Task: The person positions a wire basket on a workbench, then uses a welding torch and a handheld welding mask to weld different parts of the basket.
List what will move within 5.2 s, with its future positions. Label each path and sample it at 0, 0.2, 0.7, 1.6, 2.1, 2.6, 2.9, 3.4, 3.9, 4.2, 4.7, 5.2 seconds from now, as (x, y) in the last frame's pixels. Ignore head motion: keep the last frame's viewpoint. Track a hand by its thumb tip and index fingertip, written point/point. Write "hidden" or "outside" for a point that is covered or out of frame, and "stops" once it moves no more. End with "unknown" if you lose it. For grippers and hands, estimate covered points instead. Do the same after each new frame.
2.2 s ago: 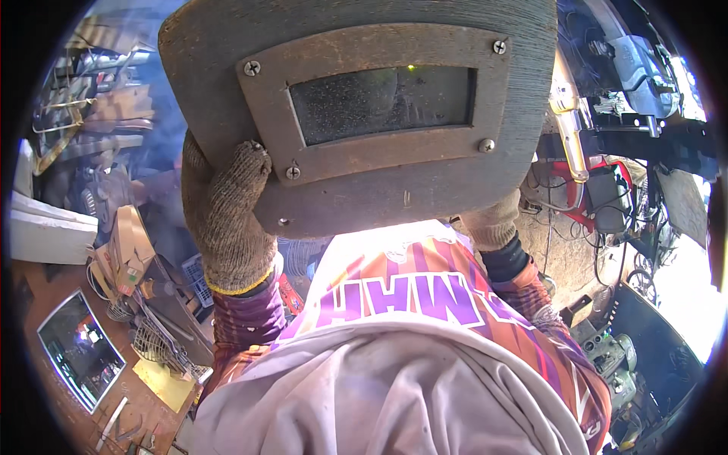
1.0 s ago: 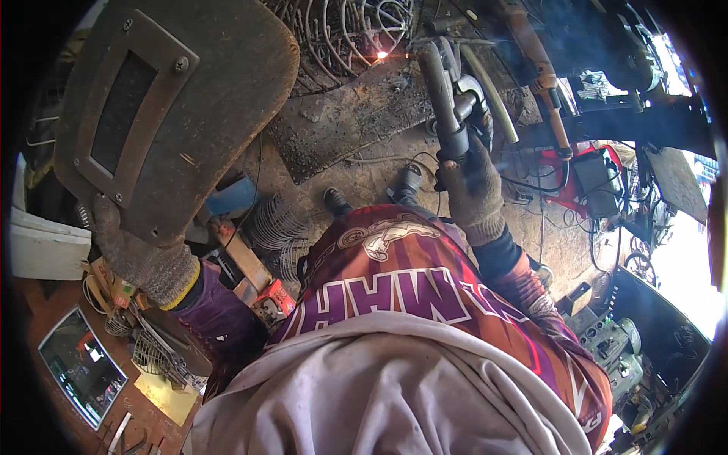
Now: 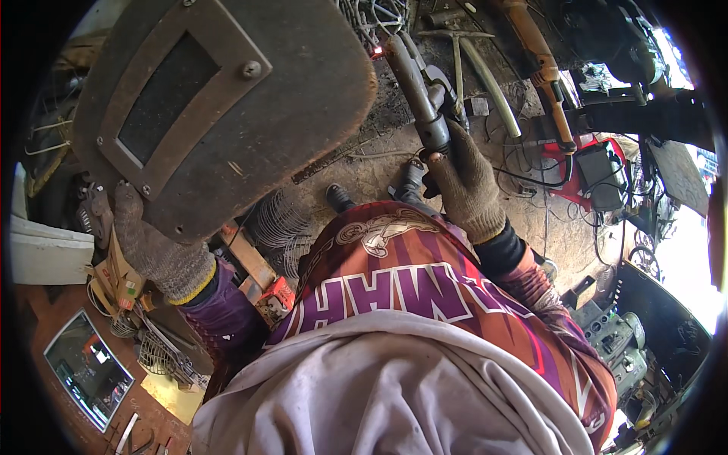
dark handheld welding mask: (205, 108) (262, 104) (348, 108) (206, 101) (341, 105) (344, 106) (345, 106) (337, 107) (196, 97) (204, 101) (329, 115) (338, 116)
welding torch (electrode holder): (425, 105) (452, 111) (443, 108) (427, 103) hidden hidden hidden hidden (432, 99) (422, 101) hidden hidden
left hand: (123, 199)/(132, 162) (151, 186)/(159, 146) (237, 170)/(200, 137) (115, 202)/(121, 164) (222, 170)/(191, 135) (233, 169)/(196, 130) (236, 172)/(192, 133) (226, 178)/(183, 143) (110, 213)/(121, 169) (112, 207)/(119, 175) (205, 186)/(175, 147) (207, 183)/(177, 149)
right hand: (433, 157)/(442, 126) (432, 158)/(439, 128) (433, 176)/(432, 148) (433, 158)/(438, 130) (433, 173)/(435, 140) (432, 176)/(432, 143) (437, 174)/(439, 147) (432, 173)/(431, 149) (440, 158)/(444, 126) (431, 159)/(438, 129) (430, 172)/(431, 145) (432, 175)/(438, 144)

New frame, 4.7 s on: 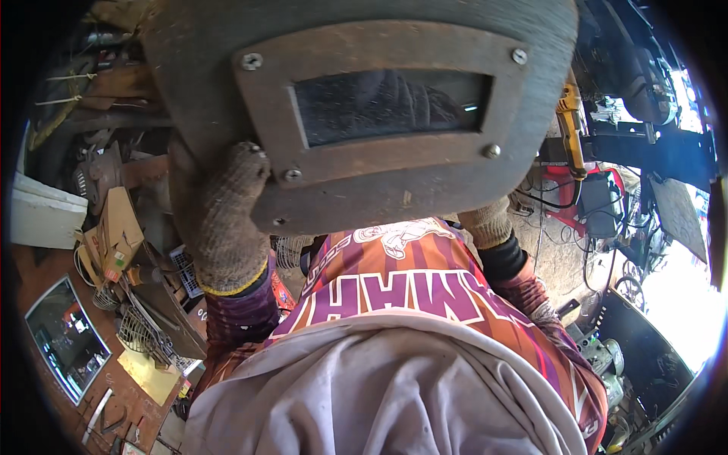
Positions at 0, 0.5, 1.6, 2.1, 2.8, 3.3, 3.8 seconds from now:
dark handheld welding mask: (381, 105) (386, 108) (204, 91) (222, 87) (367, 101) (289, 77) (201, 81)
welding torch (electrode holder): hidden hidden (458, 120) (465, 122) (488, 112) (503, 106) (455, 112)
left hand: (238, 155)/(206, 108) (237, 152)/(206, 111) (109, 182)/(113, 150) (118, 175)/(123, 142) (232, 147)/(196, 102) (143, 169)/(156, 119) (109, 177)/(116, 145)
right hand: (449, 178)/(453, 152) (450, 181)/(460, 152) (456, 165)/(461, 144) (457, 162)/(461, 138) (458, 167)/(470, 144) (481, 159)/(499, 130) (467, 167)/(475, 132)

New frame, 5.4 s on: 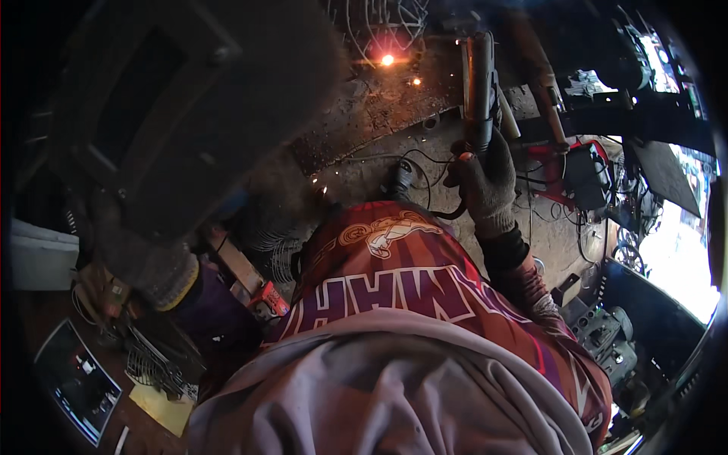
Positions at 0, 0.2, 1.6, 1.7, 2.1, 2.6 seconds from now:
dark handheld welding mask: (176, 102) (158, 112) (361, 163) (352, 167) (290, 160) (251, 154)
welding torch (electrode holder): (479, 100) (491, 112) (545, 169) (550, 168) (518, 136) (504, 116)
left hand: (124, 212)/(108, 182) (106, 203)/(107, 168) (303, 200)/(281, 162) (293, 205)/(274, 166) (230, 206)/(215, 173) (198, 202)/(179, 178)
right hand: (465, 150)/(473, 122) (464, 166)/(481, 137) (535, 192)/(521, 168) (543, 190)/(528, 159) (510, 165)/(496, 130) (500, 169)/(518, 115)

